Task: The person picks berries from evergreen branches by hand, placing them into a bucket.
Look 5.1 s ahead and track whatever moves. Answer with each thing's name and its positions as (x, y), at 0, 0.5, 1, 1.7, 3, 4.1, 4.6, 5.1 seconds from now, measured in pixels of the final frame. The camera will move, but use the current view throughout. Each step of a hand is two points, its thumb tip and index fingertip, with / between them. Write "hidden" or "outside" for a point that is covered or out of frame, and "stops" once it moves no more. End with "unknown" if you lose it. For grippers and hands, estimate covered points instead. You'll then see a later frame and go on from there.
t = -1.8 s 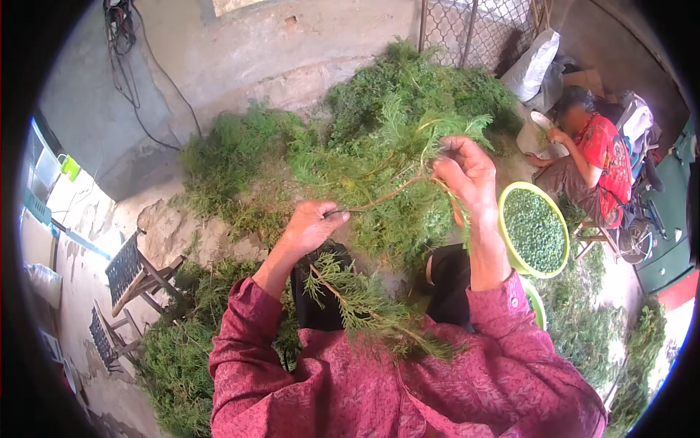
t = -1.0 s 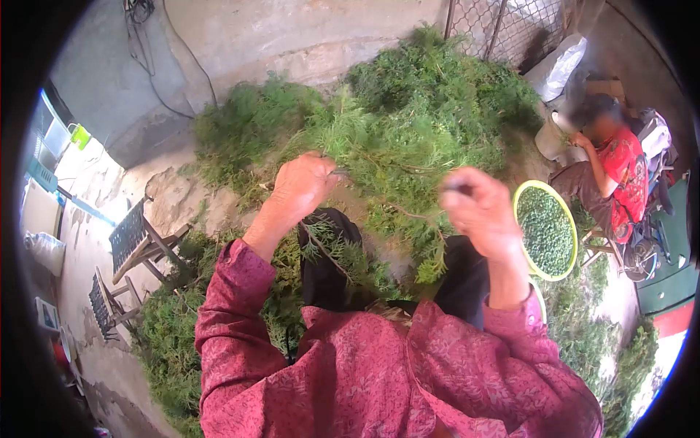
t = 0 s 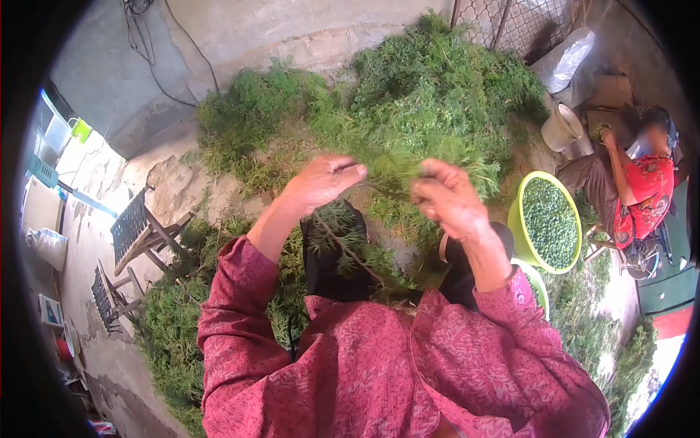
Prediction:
forked evergreen branch: (385, 186) (390, 198) (403, 213) (401, 196) (405, 186) (408, 185) (415, 173) (421, 163)
left hand: (358, 175)/(355, 170) (383, 211)/(388, 188) (391, 208)/(391, 196) (388, 185)/(380, 194) (396, 183)/(388, 190) (393, 176)/(380, 189) (407, 175)/(388, 175) (419, 167)/(411, 167)
right hand: (416, 187)/(411, 184) (406, 183)/(404, 183) (434, 221)/(418, 204) (452, 195)/(452, 196) (405, 185)/(402, 173) (431, 190)/(433, 193) (431, 163)/(427, 154) (426, 152)/(424, 152)

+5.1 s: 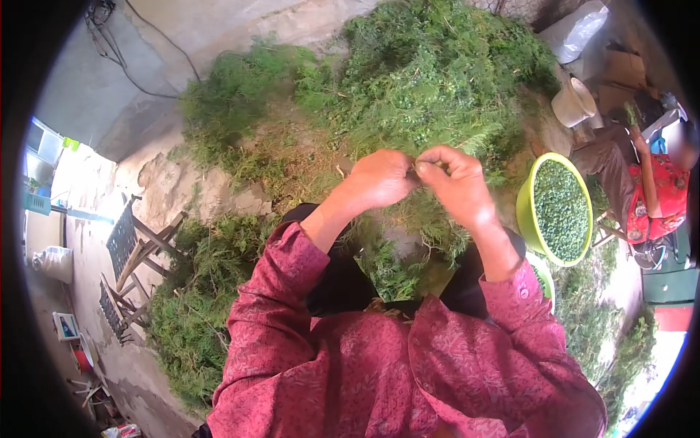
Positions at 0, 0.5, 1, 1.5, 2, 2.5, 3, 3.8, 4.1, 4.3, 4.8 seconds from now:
forked evergreen branch: (418, 175) (417, 139) (400, 117) (401, 108) (412, 128) (420, 139) (416, 110) (397, 138) (405, 134) (398, 138) (409, 134)
left hand: (416, 179)/(406, 175) (397, 125)/(390, 135) (355, 92)/(360, 100) (388, 117)/(376, 118) (391, 136)/(390, 137) (408, 143)/(405, 137) (438, 115)/(428, 110) (375, 76)/(385, 89) (387, 76)/(394, 91) (376, 72)/(387, 90) (379, 70)/(390, 89)
right hand: (424, 166)/(422, 165) (560, 199)/(556, 202) (542, 225)/(548, 219) (462, 130)/(469, 118) (468, 107)/(483, 105) (417, 178)/(415, 163) (429, 141)/(428, 131) (424, 121)/(420, 116) (432, 120)/(418, 121) (435, 113)/(421, 114) (434, 118)/(427, 117)

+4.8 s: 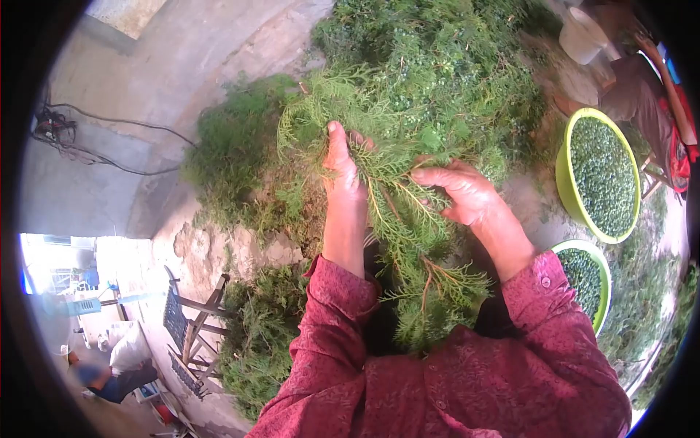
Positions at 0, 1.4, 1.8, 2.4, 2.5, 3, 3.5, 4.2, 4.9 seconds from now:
forked evergreen branch: (392, 197) (356, 231) (403, 186) (358, 135) (359, 132) (408, 139) (412, 148) (383, 187) (384, 141)
left hand: (327, 122)/(353, 135) (305, 184)/(338, 177) (315, 139)/(339, 133) (290, 158)/(308, 149) (293, 160)/(312, 151) (323, 151)/(344, 147) (329, 151)/(338, 148) (312, 158)/(329, 156) (322, 158)/(338, 156)
right hand: (416, 172)/(411, 161) (394, 229)/(387, 204) (422, 187)/(411, 169) (491, 140)/(478, 147) (490, 130)/(477, 132) (452, 134)/(462, 122) (462, 119)/(467, 141) (463, 208)/(460, 231) (487, 110)/(475, 102)

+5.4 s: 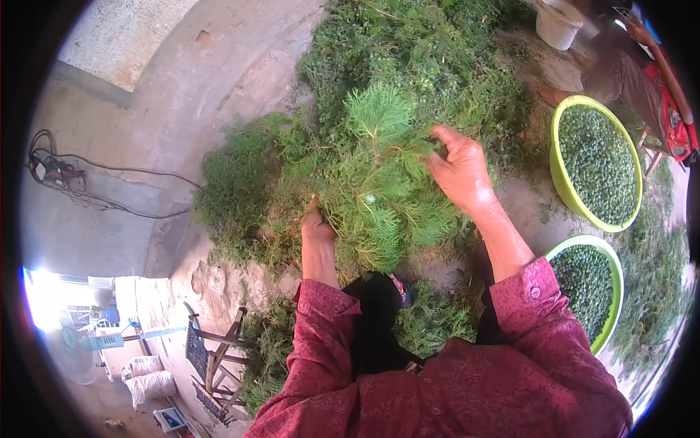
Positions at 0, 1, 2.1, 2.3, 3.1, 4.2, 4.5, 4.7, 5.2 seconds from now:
forked evergreen branch: (377, 181) (376, 195) (367, 196) (365, 188) (413, 178) (336, 203) (314, 218) (321, 206) (323, 184)
right hand: (422, 153)/(424, 136) (429, 155)/(433, 168) (381, 195)/(388, 194) (433, 221)/(435, 229) (613, 268)/(623, 248) (372, 211)/(370, 189) (329, 226)/(338, 207) (330, 188)/(348, 179) (338, 273)/(336, 260)

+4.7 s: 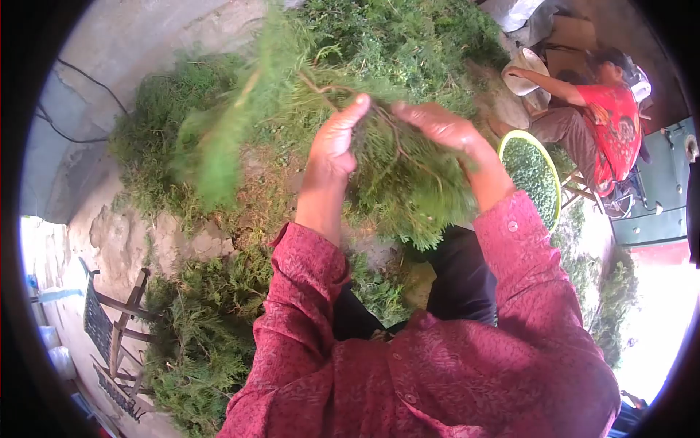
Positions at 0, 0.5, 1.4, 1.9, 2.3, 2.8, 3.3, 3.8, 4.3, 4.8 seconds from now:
forked evergreen branch: (355, 131) (345, 115) (338, 125) (327, 121) (338, 129) (324, 124) (317, 126) (321, 131) (316, 124) (293, 127)
left hand: (363, 98)/(369, 97) (314, 93)/(323, 95) (279, 115)/(288, 107) (278, 104)/(291, 100) (277, 115)/(287, 112) (278, 108)/(291, 102) (271, 112)/(281, 113) (261, 114)/(275, 110) (270, 111)/(280, 109) (258, 103)/(260, 113)
right hand: (397, 112)/(391, 115) (394, 196)/(395, 180) (366, 232)/(362, 227) (330, 179)/(337, 182) (348, 250)/(339, 256) (322, 174)/(327, 171) (314, 170)/(322, 162) (314, 221)/(309, 226) (314, 165)/(320, 154) (321, 206)/(320, 202)

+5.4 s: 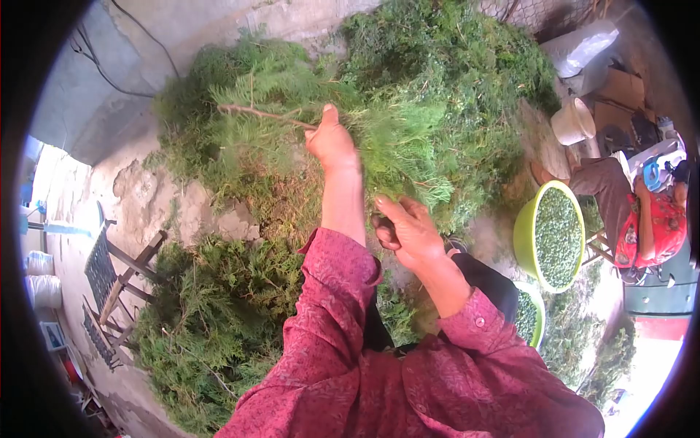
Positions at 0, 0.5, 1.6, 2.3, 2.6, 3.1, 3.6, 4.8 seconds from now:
forked evergreen branch: (361, 134) (406, 147) (363, 130) (373, 137) (396, 144) (411, 161) (432, 174) (434, 180)
left hand: (328, 104)/(329, 111) (360, 122)/(369, 123) (342, 99)/(343, 110) (334, 105)/(337, 105) (328, 115)/(350, 110) (361, 146)/(375, 121) (399, 122)/(417, 102) (380, 111)/(423, 122)
right hand: (379, 201)/(383, 203) (435, 250)/(429, 263) (371, 197)/(379, 204) (397, 219)/(394, 215) (462, 267)/(460, 273) (536, 316)/(544, 309) (530, 165)/(518, 155) (592, 196)/(589, 192)

